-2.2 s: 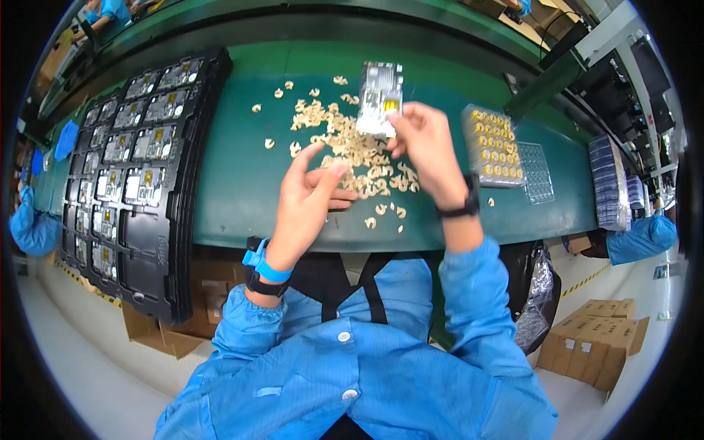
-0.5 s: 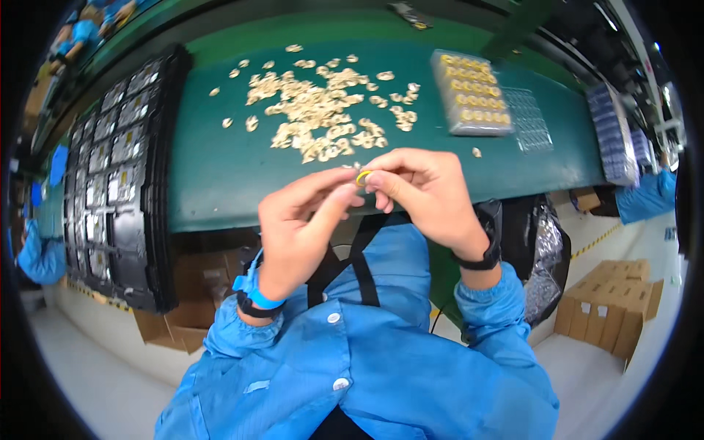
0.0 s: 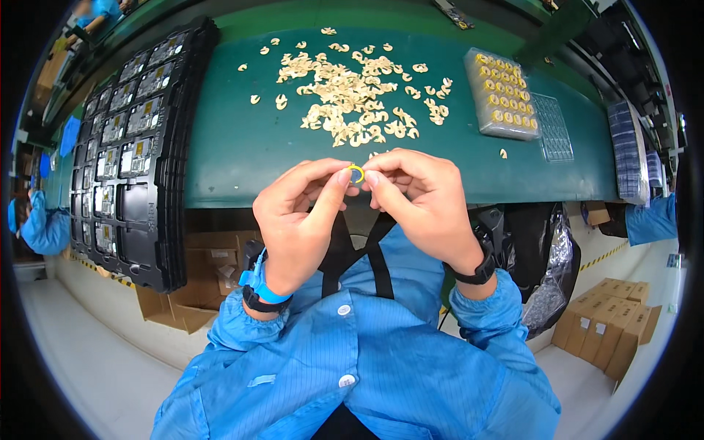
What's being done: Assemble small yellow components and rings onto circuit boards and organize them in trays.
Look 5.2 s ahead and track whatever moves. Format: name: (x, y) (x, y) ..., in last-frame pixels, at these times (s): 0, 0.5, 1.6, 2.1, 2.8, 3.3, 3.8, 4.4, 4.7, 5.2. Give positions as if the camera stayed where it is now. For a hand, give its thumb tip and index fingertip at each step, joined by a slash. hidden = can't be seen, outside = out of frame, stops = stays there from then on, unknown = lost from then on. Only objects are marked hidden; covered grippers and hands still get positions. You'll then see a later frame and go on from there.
yellow-rimmed coin cell: (355, 175) (359, 171) (350, 180) (305, 152) (344, 117) (345, 122) (366, 128) (344, 194) (326, 201) (306, 194)
left hand: (344, 179)/(348, 167) (354, 183)/(362, 166) (342, 184)/(357, 176) (292, 153)/(307, 155) (326, 122)/(329, 132) (327, 127)/(325, 137) (359, 148)/(360, 136) (335, 209)/(340, 195) (320, 216)/(336, 206) (305, 211)/(312, 200)
right hand: (375, 181)/(365, 173) (364, 188)/(366, 184) (358, 196)/(360, 191) (381, 154)/(385, 158) (366, 118)/(369, 119) (371, 123)/(380, 122) (383, 134)/(384, 135) (356, 206)/(355, 201) (351, 227)/(341, 203) (344, 225)/(323, 195)

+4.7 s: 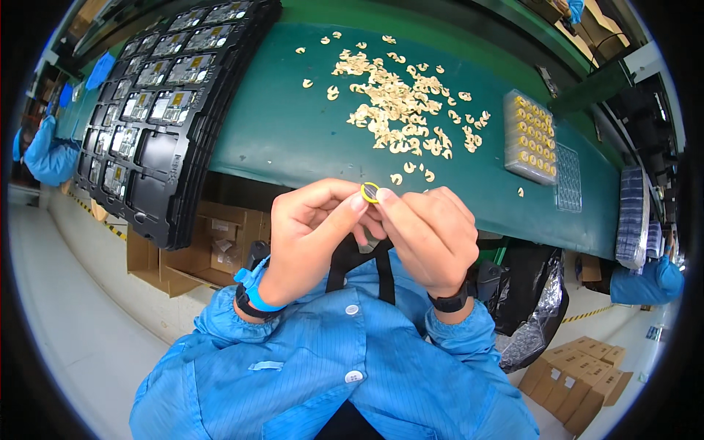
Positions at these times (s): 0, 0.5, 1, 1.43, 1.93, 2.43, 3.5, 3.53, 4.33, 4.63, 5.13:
yellow-rimmed coin cell: (371, 192) (352, 182) (345, 185) (329, 187) (401, 147) (412, 147) (375, 179) (373, 181) (389, 213) (386, 212) (383, 209)
black circuit board with metal shield: (173, 106) (173, 106) (173, 106) (173, 106) (185, 107) (173, 109) (407, 267) (407, 268) (416, 185) (413, 179) (407, 175)
left hand: (363, 205)/(378, 199) (347, 197)/(355, 188) (335, 195)/(341, 194) (320, 197)/(321, 191) (177, 113)/(177, 90) (166, 114)/(164, 98) (380, 257)/(386, 252) (380, 258)/(386, 252) (373, 219)/(380, 195) (369, 219)/(376, 195) (363, 218)/(368, 193)
right hand: (386, 222)/(388, 197) (378, 220)/(371, 186) (356, 198)/(352, 188) (341, 192)/(341, 181) (408, 168)/(409, 150) (413, 181)/(421, 150) (422, 258)/(396, 189) (421, 260)/(395, 192) (404, 214)/(402, 217) (399, 212)/(398, 218) (399, 210)/(397, 212)

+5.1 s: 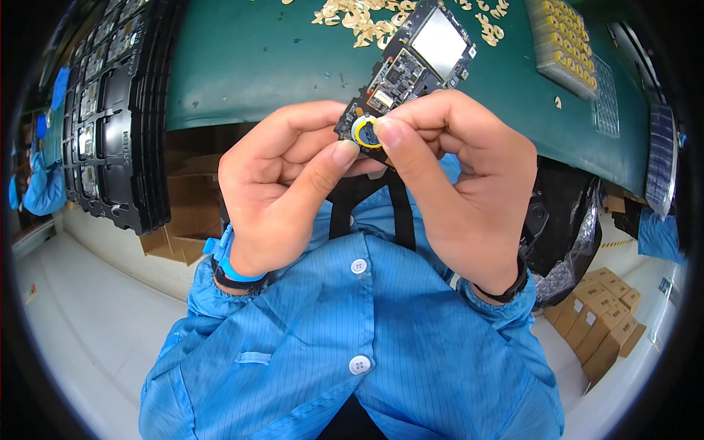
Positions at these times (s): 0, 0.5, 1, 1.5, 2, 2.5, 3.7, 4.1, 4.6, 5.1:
yellow-rimmed coin cell: (367, 132) (360, 130) (368, 129) (366, 125) (362, 122) (360, 120) (345, 110) (343, 110) (359, 69) outside
black circuit board with metal shield: (407, 79) (401, 73) (393, 71) (399, 71) (399, 66) (401, 63) (394, 58) (386, 59) (405, 15) outside
left hand: (339, 150)/(344, 110) (335, 149)/(342, 106) (344, 143)/(351, 107) (339, 140)/(345, 100) (334, 135)/(340, 95) (335, 133)/(338, 93) (333, 118)/(334, 90) (329, 113)/(334, 87) (342, 79)/(351, 57) (276, 40)/(280, 30)
right hand: (392, 130)/(392, 134) (382, 131)/(388, 134) (389, 137)/(393, 124) (380, 134)/(386, 117) (376, 130)/(383, 113) (375, 128)/(380, 114) (400, 146)/(366, 104) (397, 142)/(363, 101) (414, 90)/(467, 31) outside

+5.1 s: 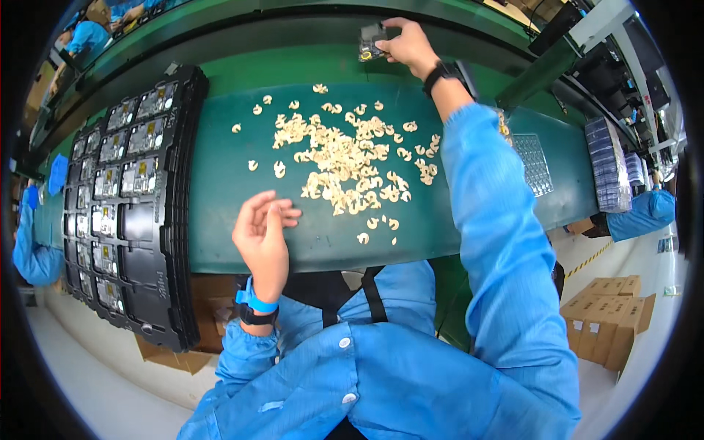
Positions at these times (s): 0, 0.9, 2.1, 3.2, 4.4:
yellow-rimmed coin cell: (366, 55) (479, 101) stops
black circuit board with metal shield: (380, 41) (479, 92) stops
yellow-rimmed coin cell: hidden hidden (424, 248) (385, 265) (365, 239)
left hand: (276, 206)/(277, 195) (269, 206)/(272, 198) (412, 259)/(424, 230) (375, 264)/(382, 272) (357, 247)/(366, 233)
right hand: (380, 50)/(386, 32) (516, 144)/(508, 131) (434, 238)/(419, 253) (407, 274)/(405, 265) (376, 252)/(381, 246)

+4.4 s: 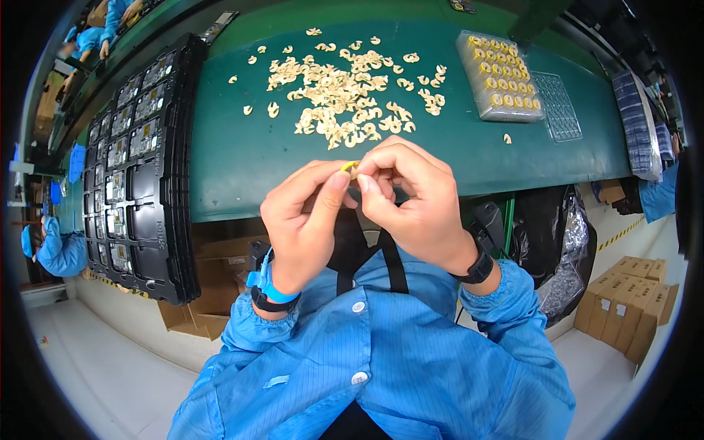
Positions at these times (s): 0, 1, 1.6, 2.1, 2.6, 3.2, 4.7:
yellow-rimmed coin cell: (351, 168) (335, 155) (343, 171) (416, 112) (449, 119) (453, 64) (343, 185)
black circuit board with metal shield: (219, 26) (219, 26) (219, 26) (219, 26) (253, 12) (373, 39) (285, 186)
left hand: (340, 176)/(352, 161) (324, 154)/(343, 161) (335, 177)/(341, 174) (286, 61)/(293, 61) (240, 30)/(223, 24) (324, 109)/(325, 99) (326, 191)/(342, 169)
right hand: (366, 184)/(369, 176) (356, 169)/(348, 155) (353, 175)/(351, 167) (423, 125)/(424, 120) (442, 144)/(455, 123) (399, 125)/(456, 78) (358, 188)/(365, 188)

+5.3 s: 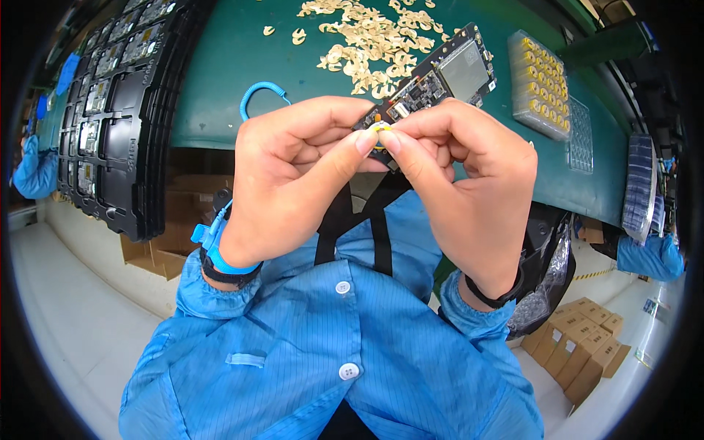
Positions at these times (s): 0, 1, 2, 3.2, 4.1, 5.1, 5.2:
yellow-rimmed coin cell: (380, 135) (380, 131) (374, 121) (377, 128) (360, 107) hidden hidden
black circuit board with metal shield: (427, 97) (428, 96) (418, 89) (425, 91) (415, 78) outside outside
right hand: (401, 142)/(407, 139) (402, 134)/(410, 133) (412, 137)/(405, 116) (415, 155)/(398, 127) (430, 109)/(464, 91) outside outside

